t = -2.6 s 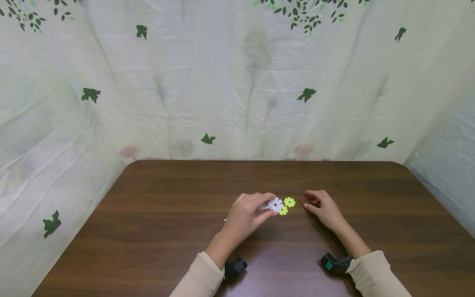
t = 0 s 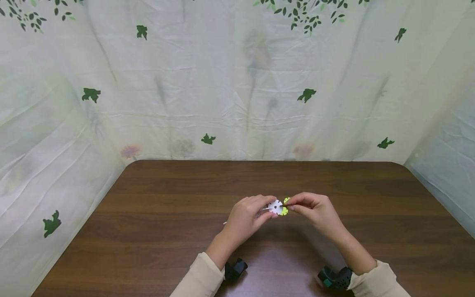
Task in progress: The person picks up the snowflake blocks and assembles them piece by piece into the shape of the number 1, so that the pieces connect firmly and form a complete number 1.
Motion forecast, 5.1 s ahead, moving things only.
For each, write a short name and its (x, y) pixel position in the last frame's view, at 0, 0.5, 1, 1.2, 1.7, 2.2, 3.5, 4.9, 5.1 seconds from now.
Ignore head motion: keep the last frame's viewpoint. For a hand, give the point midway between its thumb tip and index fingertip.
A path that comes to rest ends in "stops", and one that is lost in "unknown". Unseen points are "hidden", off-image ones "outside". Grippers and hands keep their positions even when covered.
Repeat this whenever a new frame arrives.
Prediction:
white, pink and purple snowflake block chain: (274, 208) (274, 208) (272, 207) (270, 209) (267, 211) (262, 207) stops
brown snowflake block: (286, 205) (286, 206) (285, 204) (283, 205) (279, 209) (271, 204) stops
right hand: (282, 206) (281, 207) (282, 204) (281, 205) (275, 207) (283, 196) (282, 202) (281, 196) (279, 198)

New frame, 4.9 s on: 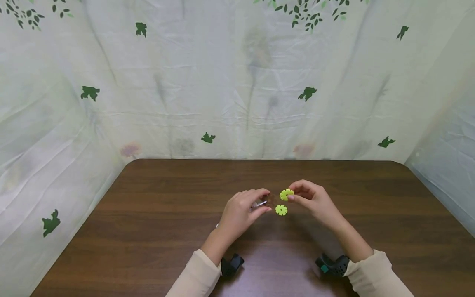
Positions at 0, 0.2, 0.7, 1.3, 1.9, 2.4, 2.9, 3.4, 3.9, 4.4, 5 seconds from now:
white, pink and purple snowflake block chain: (259, 204) (259, 204) (262, 205) (260, 205) (260, 205) (259, 207) (251, 202) stops
brown snowflake block: (269, 200) (269, 200) (271, 202) (271, 200) (270, 201) (265, 203) (258, 198) stops
yellow-green snowflake block: (286, 195) (285, 196) (282, 199) (281, 198) (279, 198) (273, 203) (266, 196) stops
right hand: (281, 195) (280, 197) (278, 201) (276, 200) (274, 196) (270, 200) (275, 194) (275, 201) (273, 209) (274, 212) (278, 200)

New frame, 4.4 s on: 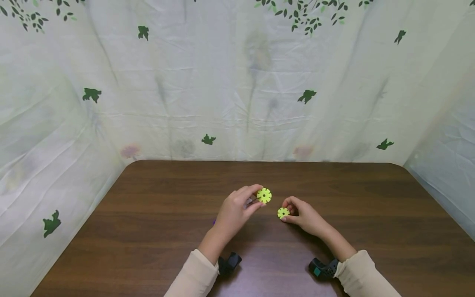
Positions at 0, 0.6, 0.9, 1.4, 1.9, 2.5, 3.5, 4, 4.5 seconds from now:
white, pink and purple snowflake block chain: (250, 202) (250, 202) (251, 203) (253, 205) (256, 207) (257, 209) (257, 208) (255, 207) (257, 216)
brown snowflake block: (256, 199) (257, 199) (258, 200) (259, 203) (263, 205) hidden (264, 207) (261, 203) (266, 204)
yellow-green snowflake block: (264, 196) (265, 196) (266, 198) (268, 199) (272, 203) (273, 206) (272, 205) (269, 198) (275, 198)
yellow-green snowflake block: (283, 213) (285, 203) (286, 198) (285, 196) (283, 200) (283, 202) (282, 201) (279, 192) (283, 188)
right hand: (274, 213) (278, 201) (281, 197) (280, 197) (279, 201) (280, 204) (277, 202) (275, 196) (275, 196)

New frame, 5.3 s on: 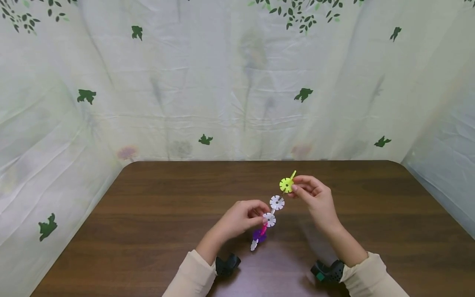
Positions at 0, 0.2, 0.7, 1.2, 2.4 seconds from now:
white, pink and purple snowflake block chain: (269, 220) (273, 223) (276, 226) (275, 231) (275, 240)
brown snowflake block: (281, 194) (282, 195) (279, 196) (273, 201) (271, 213)
yellow-green snowflake block: (286, 186) (286, 185) (280, 186) (273, 191) (269, 205)
yellow-green snowflake block: (292, 175) (290, 175) (282, 175) (274, 182) (269, 196)
right hand: (285, 183) (284, 183) (277, 184) (269, 190) (265, 203)

